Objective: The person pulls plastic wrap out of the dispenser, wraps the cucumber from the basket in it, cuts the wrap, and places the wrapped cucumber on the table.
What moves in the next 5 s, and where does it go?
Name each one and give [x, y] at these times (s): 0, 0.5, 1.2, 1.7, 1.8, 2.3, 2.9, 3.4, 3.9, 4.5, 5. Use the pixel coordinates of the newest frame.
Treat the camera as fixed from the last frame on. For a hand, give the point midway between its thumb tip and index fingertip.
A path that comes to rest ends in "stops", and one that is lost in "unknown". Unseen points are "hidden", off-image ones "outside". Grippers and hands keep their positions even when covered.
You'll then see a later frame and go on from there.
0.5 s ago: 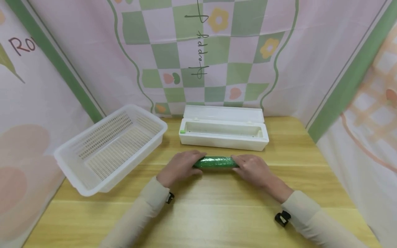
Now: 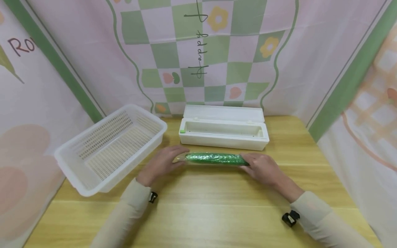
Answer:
right hand: [248, 161] [248, 163] [248, 164] [247, 167] [248, 167] [247, 170] [248, 168] [246, 168] stops

